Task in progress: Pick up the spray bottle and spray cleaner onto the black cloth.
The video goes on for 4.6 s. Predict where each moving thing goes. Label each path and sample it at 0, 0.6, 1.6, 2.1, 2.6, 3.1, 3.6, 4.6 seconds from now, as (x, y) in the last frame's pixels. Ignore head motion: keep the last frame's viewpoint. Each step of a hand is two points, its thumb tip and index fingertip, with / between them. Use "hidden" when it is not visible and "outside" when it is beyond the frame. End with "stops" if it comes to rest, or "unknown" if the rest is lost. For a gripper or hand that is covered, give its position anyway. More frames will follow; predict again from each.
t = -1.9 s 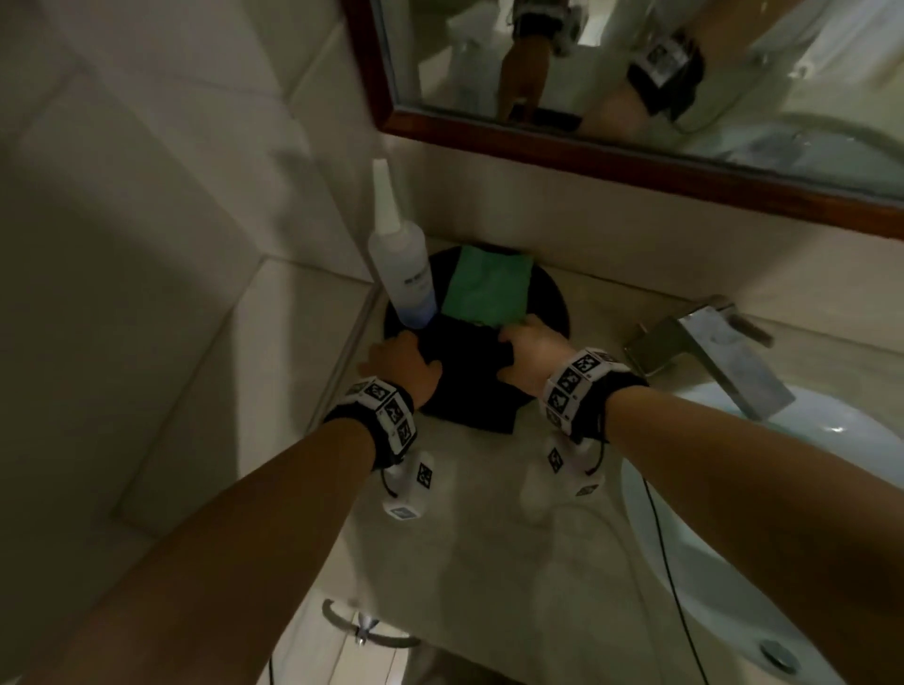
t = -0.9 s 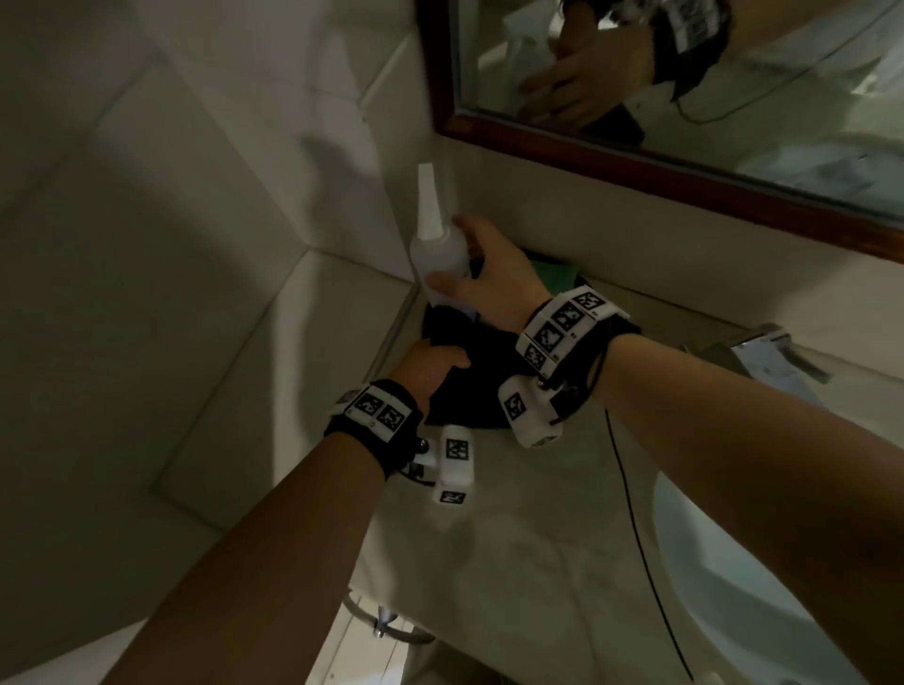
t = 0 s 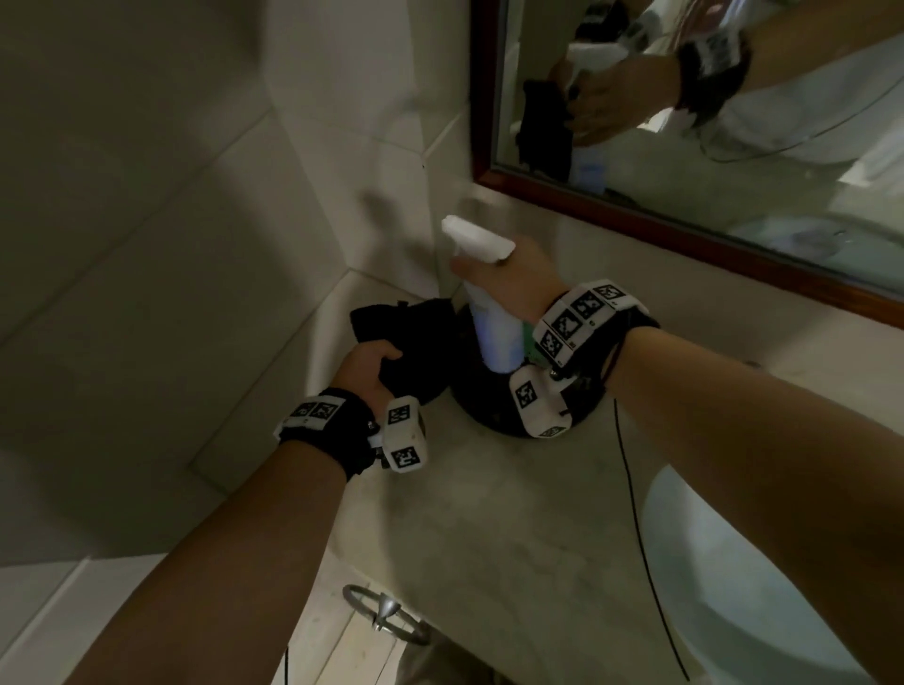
white spray bottle with blue liquid: (493, 304) (498, 384) (538, 390) (531, 392) (524, 395) (505, 370) (395, 287) (370, 300)
black cloth: (411, 343) (430, 357) (442, 348) (442, 338) (410, 328) (390, 335) (332, 359) (336, 376)
left hand: (410, 358)/(418, 348) (444, 368)/(459, 355) (432, 364)/(449, 346) (435, 352)/(464, 333) (401, 347)/(426, 319) (376, 355)/(399, 322) (327, 367)/(345, 347) (326, 384)/(344, 366)
right hand: (463, 252)/(471, 256) (452, 359)/(453, 353) (492, 347)/(488, 338) unknown

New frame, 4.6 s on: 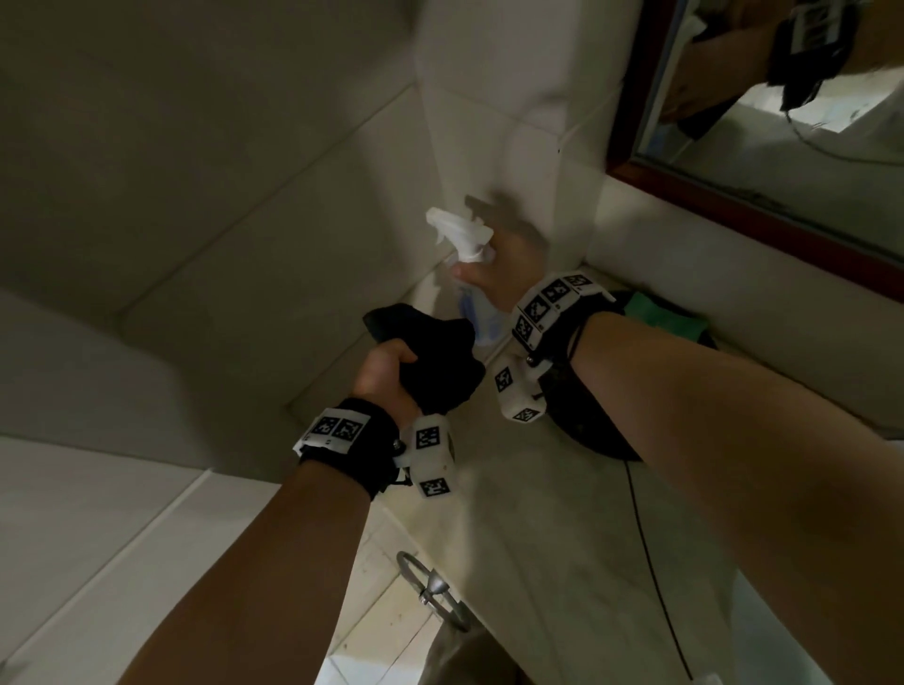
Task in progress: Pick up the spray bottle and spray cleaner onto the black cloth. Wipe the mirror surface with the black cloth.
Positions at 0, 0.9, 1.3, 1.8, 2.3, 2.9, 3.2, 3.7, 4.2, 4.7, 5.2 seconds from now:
black cloth: (431, 354) (464, 382) (670, 424) hidden hidden hidden hidden hidden hidden hidden hidden
left hand: (420, 361)/(439, 346) (450, 386)/(476, 373) (674, 395)/(688, 397) unknown
right hand: (456, 267)/(469, 250) (505, 292)/(520, 267) (749, 342)/(717, 386) unknown

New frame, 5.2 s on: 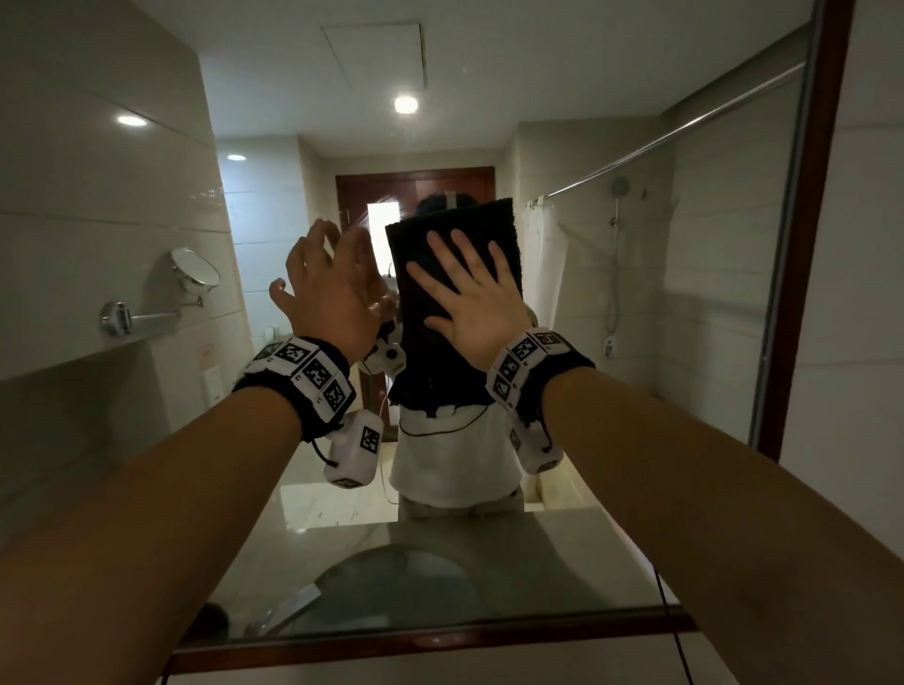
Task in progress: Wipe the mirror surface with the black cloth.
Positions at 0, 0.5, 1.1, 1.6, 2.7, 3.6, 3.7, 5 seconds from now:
black cloth: (456, 264) (524, 237) (535, 251) (447, 248) (504, 257) (573, 254) stops
left hand: (386, 301)/(353, 230) (381, 318)/(359, 236) (374, 322)/(355, 237) (374, 320)/(352, 236) (370, 323)/(354, 238) (369, 326)/(355, 236) (368, 326)/(354, 236) (422, 312)/(421, 241)
right hand: (428, 317)/(416, 260) (478, 271)/(485, 214) (492, 285)/(498, 231) (401, 285)/(401, 229) (473, 270)/(480, 237) (552, 258)/(568, 236) (552, 255)/(562, 229) (549, 262)/(554, 230)

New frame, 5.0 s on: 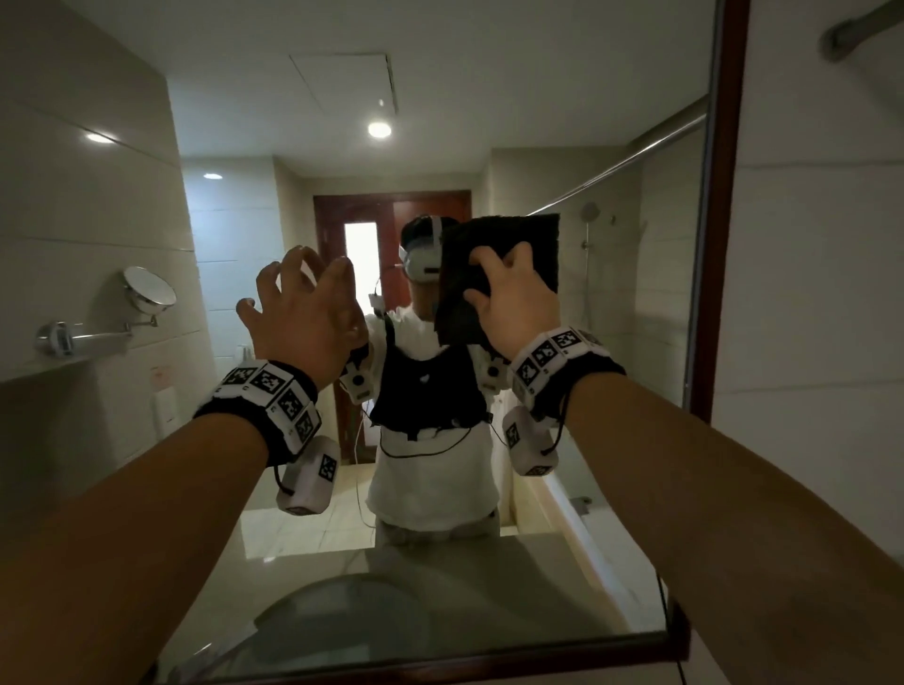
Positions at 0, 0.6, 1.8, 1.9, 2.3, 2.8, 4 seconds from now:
black cloth: (499, 280) (591, 311) (495, 300) (526, 298) (631, 331) (664, 292) (640, 266)
left hand: (342, 338)/(340, 268) (379, 343)/(367, 266) (375, 346)/(366, 267) (375, 346)/(366, 266) (384, 339)/(366, 273) (373, 350)/(363, 264) (374, 346)/(365, 262)
right hand: (469, 289)/(474, 258) (561, 315)/(575, 288) (468, 315)/(470, 280) (497, 309)/(503, 276) (602, 333)/(614, 305) (639, 288)/(672, 246) (611, 268)/(639, 220)

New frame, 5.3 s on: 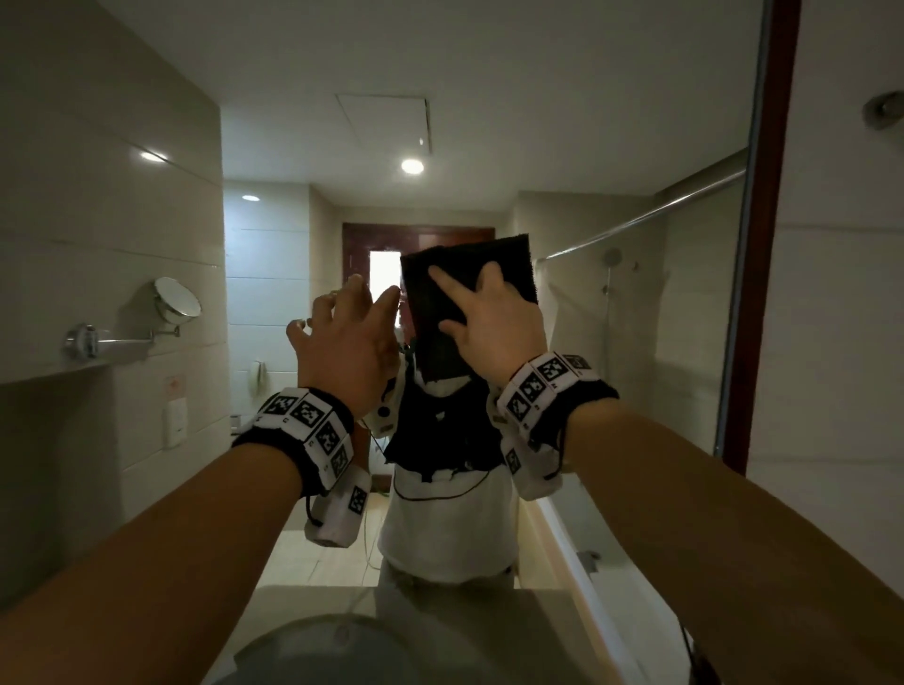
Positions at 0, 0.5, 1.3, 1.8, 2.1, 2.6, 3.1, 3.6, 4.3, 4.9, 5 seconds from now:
black cloth: (470, 304) (471, 255) (446, 403) (505, 345) (458, 404) (478, 357) (452, 425) (552, 423) (584, 435) (528, 450) (552, 455)
left hand: (387, 367)/(387, 292) (378, 357)/(372, 308) (372, 402)/(379, 336) (360, 410)/(381, 336) (362, 411)/(380, 337) (369, 413)/(381, 339) (361, 407)/(378, 341) (355, 413)/(377, 338) (375, 438)/(377, 365) (362, 437)/(371, 369) (368, 428)/(368, 371)
right hand: (443, 318)/(437, 263) (435, 265)/(444, 207) (429, 422)/(438, 398) (477, 353)/(492, 347) (451, 411)/(461, 400) (456, 372)/(469, 364) (442, 446)/(441, 423) (530, 435)/(549, 434) (550, 440)/(572, 439) (507, 454)/(524, 458) (532, 455)/(552, 460)

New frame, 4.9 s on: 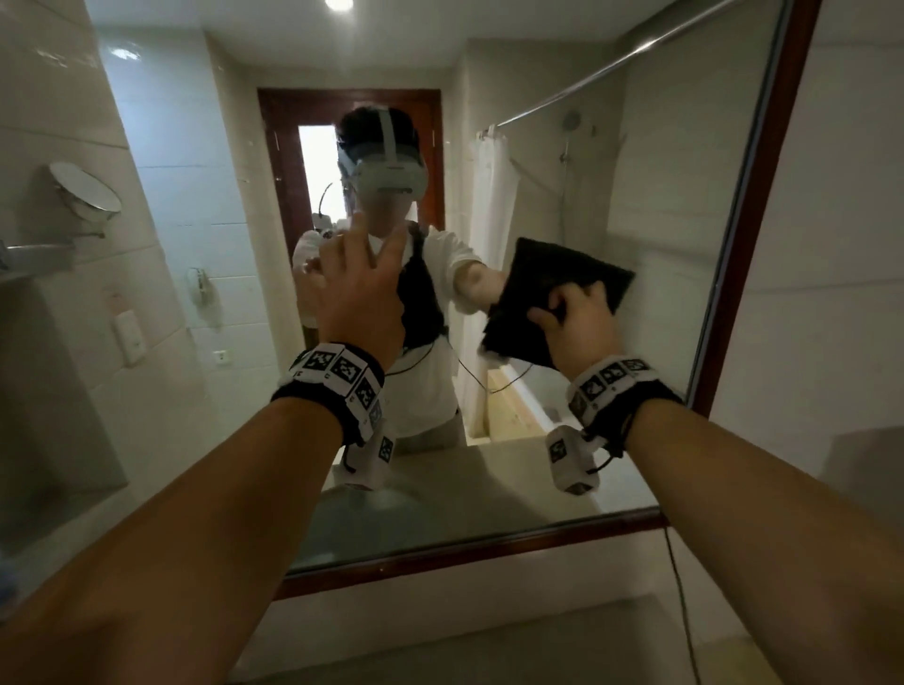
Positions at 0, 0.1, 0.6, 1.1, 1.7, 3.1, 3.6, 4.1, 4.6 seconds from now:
black cloth: (555, 304) (577, 306) (478, 299) (555, 302) (449, 276) (547, 330) (672, 316) (677, 303) (688, 244)
left hand: (390, 308)/(391, 234) (399, 297)/(389, 236) (403, 319)/(395, 230) (390, 308)/(393, 228) (377, 292)/(368, 219) (454, 347)/(441, 283) (490, 322)/(452, 271) (490, 311)/(465, 255) (476, 301)/(463, 248)
right hand: (535, 310)/(551, 311) (557, 309)/(576, 310) (464, 311)/(474, 302) (534, 309)/(547, 305) (425, 285)/(428, 260) (535, 348)/(540, 330) (658, 322)/(677, 303) (666, 295)/(707, 267) (675, 229)/(720, 202)

